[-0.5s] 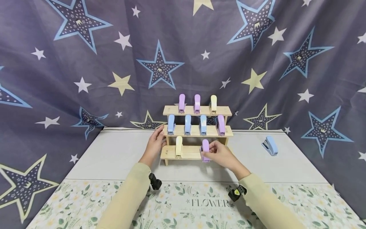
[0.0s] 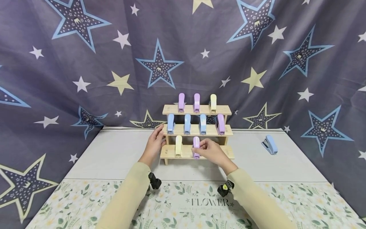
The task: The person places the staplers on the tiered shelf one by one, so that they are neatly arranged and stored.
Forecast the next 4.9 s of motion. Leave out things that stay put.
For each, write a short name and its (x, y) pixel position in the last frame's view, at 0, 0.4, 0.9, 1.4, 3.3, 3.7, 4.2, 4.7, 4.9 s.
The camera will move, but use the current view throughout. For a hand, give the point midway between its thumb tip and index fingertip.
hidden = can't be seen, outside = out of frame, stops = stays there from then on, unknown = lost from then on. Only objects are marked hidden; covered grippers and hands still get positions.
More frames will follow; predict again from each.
light blue stapler: (271, 144) (271, 144) (271, 144) (271, 144) (270, 144) (270, 146) (268, 146) (253, 145) (245, 146)
right hand: (192, 148) (191, 147) (196, 146) (221, 147) (267, 143) (266, 145) (263, 145) (248, 144) (241, 145)

